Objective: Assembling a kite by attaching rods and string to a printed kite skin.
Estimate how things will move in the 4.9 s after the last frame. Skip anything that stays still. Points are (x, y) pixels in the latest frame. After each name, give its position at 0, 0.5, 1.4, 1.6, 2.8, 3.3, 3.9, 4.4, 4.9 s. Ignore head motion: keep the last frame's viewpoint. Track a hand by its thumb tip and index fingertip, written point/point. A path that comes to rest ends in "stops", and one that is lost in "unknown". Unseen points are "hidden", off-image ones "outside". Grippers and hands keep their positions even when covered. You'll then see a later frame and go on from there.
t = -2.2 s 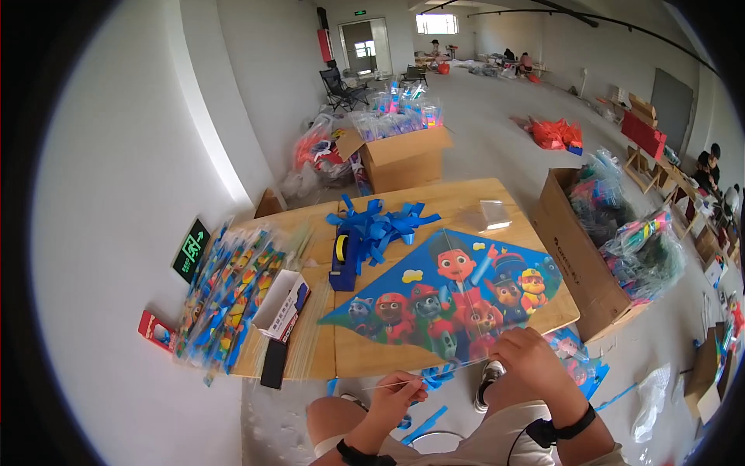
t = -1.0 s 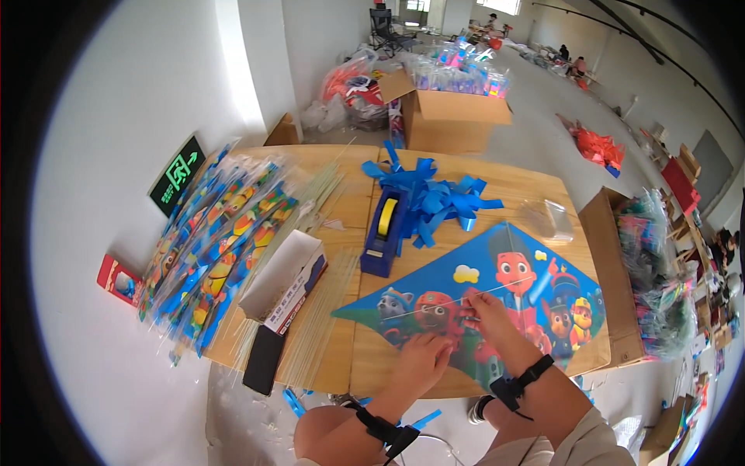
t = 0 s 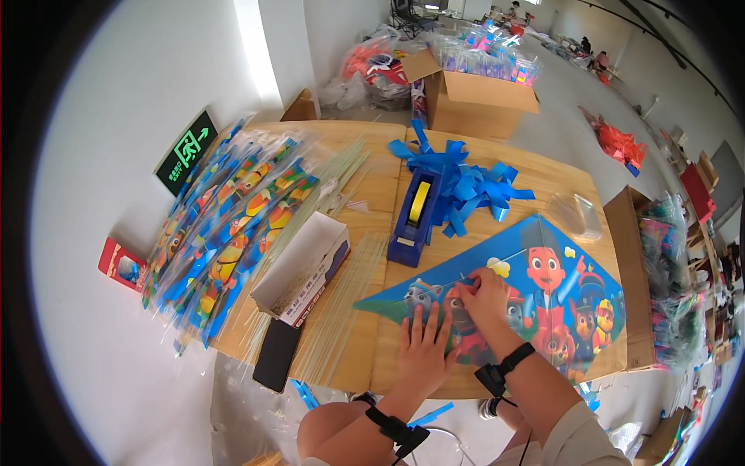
thin pale kite rod: (466, 277) (458, 284) (453, 287) (435, 288) (443, 271) (448, 270) (448, 269) (445, 269) (442, 270)
left hand: (457, 348)/(450, 312) (455, 348)/(448, 313) (452, 346)/(442, 306) (444, 339)/(430, 302) (396, 298)/(395, 295) (399, 299)/(398, 296) (395, 296)/(393, 294) (387, 298)/(388, 296) (380, 299)/(380, 297)
right hand: (461, 287)/(474, 279) (463, 286)/(465, 277) (459, 296)/(461, 290) (448, 301)/(444, 289) (441, 306)/(445, 278) (445, 280)/(453, 283) stops

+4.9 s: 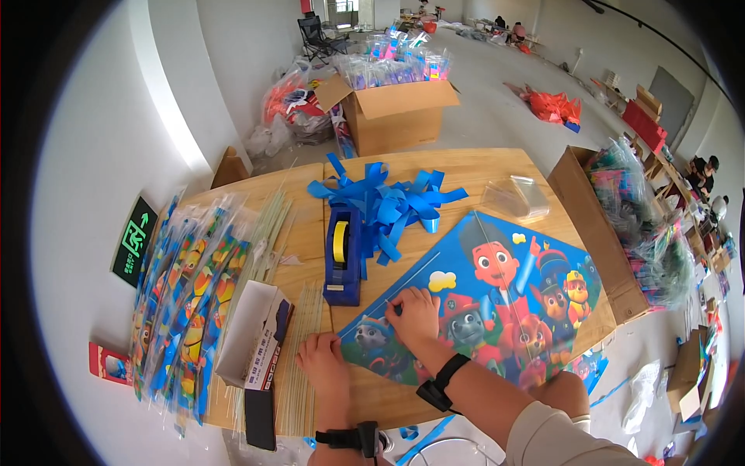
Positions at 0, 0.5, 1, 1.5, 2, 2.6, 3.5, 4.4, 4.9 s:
left hand: (337, 343)/(336, 341) (339, 343)/(338, 341) (385, 348)/(373, 329) (402, 346)/(375, 322) (403, 346)/(376, 320) unknown
right hand: (391, 307)/(398, 308) (393, 304)/(400, 306) (394, 306)/(400, 306) (396, 304)/(404, 306) (399, 303)/(405, 303) (396, 303)/(402, 303) (398, 302)/(404, 303) (407, 302)/(408, 285) (406, 303)/(405, 288)

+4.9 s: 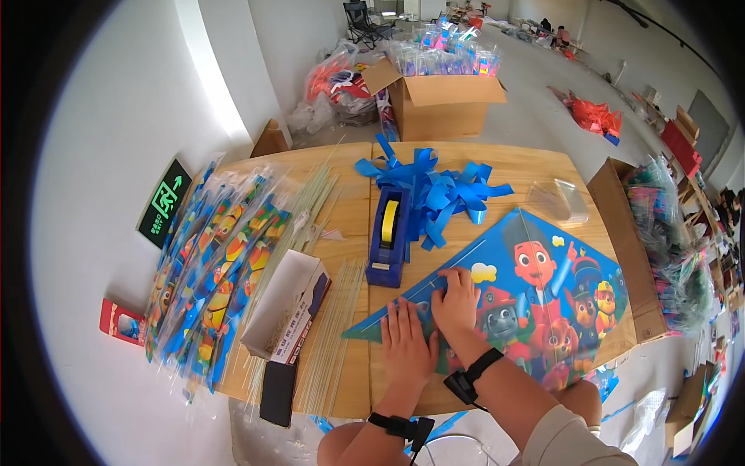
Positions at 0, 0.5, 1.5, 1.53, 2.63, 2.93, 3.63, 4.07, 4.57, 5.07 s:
long strip of clear tape: hidden hidden hidden hidden hidden (366, 309) (359, 387) (366, 384) (353, 393) outside
right hand: (443, 290)/(444, 275) (441, 291)/(441, 280) (601, 442)/(560, 454) outside unknown

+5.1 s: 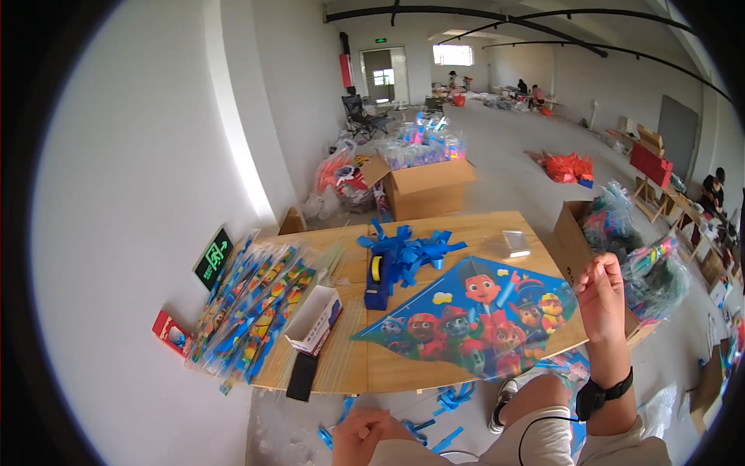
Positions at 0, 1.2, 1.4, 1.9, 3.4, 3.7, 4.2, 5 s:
long strip of clear tape: (483, 363) (548, 393) (522, 377) (449, 309) (402, 297) stops
left hand: (386, 425)/(384, 417) (384, 424)/(379, 418) (381, 403)/(375, 396) (365, 349)/(365, 348) (360, 341)/(348, 331) stops
right hand: (599, 268)/(598, 263) (627, 332)/(628, 326) (615, 316)/(616, 313) (531, 272)/(532, 275) (463, 270)/(469, 272) stops

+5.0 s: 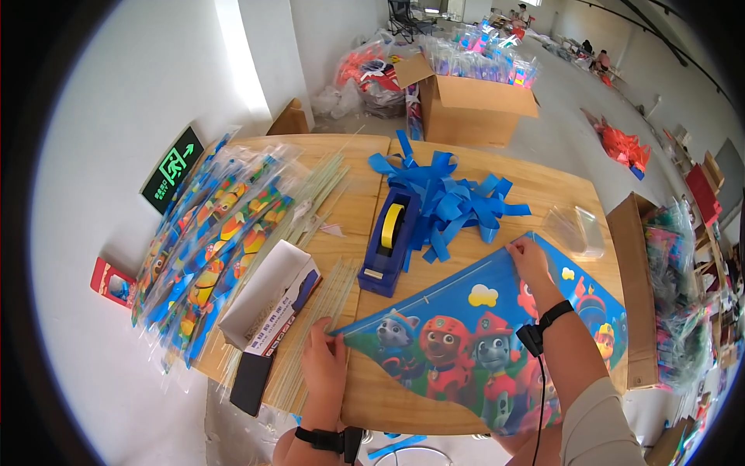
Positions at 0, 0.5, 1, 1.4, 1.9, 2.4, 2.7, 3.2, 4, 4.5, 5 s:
left hand: (339, 339)/(328, 323) (340, 338)/(332, 323) (336, 340)/(330, 325) (390, 355)/(359, 323) (391, 355)/(374, 325) stops
right hand: (508, 246)/(513, 248) (507, 247)/(513, 248) (507, 248)/(518, 243) (509, 247)/(519, 245) (451, 299)/(445, 286) (394, 353)/(381, 319) (416, 343)/(401, 312) (441, 331)/(432, 296) (489, 291)/(491, 261) (508, 277)/(513, 249) (499, 291)/(503, 258)

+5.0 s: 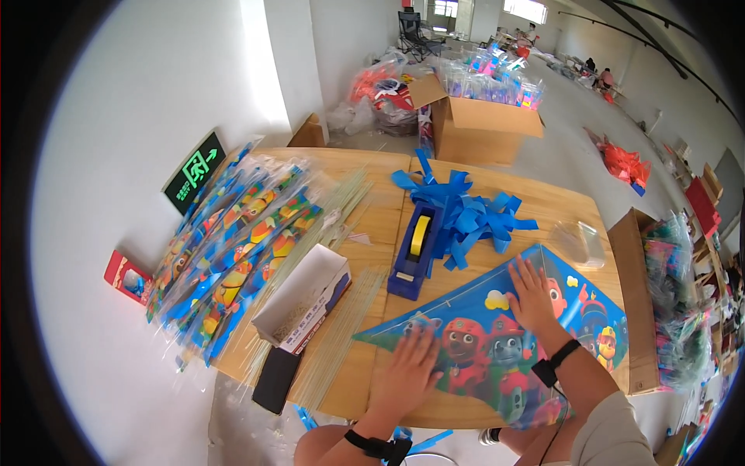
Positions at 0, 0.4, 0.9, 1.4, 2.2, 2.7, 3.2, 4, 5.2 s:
short piece of clear tape: hidden hidden hidden hidden hidden (367, 287) (493, 363) (479, 340) (461, 333)
left hand: (435, 368)/(427, 333) (443, 376)/(446, 342) (415, 341)/(415, 329) (371, 254)/(369, 257) (373, 237)/(375, 248) (376, 293)/(364, 296) (479, 372)/(484, 361) (487, 357)/(475, 338) (454, 332)/(451, 327)
right hand: (510, 297)/(513, 267) (490, 376)/(496, 343) (488, 383)/(494, 353) (476, 385)/(484, 355) (477, 384)/(485, 354) (478, 383)/(486, 353) (501, 366)/(498, 355) (500, 347)/(501, 343) (468, 346)/(471, 331)

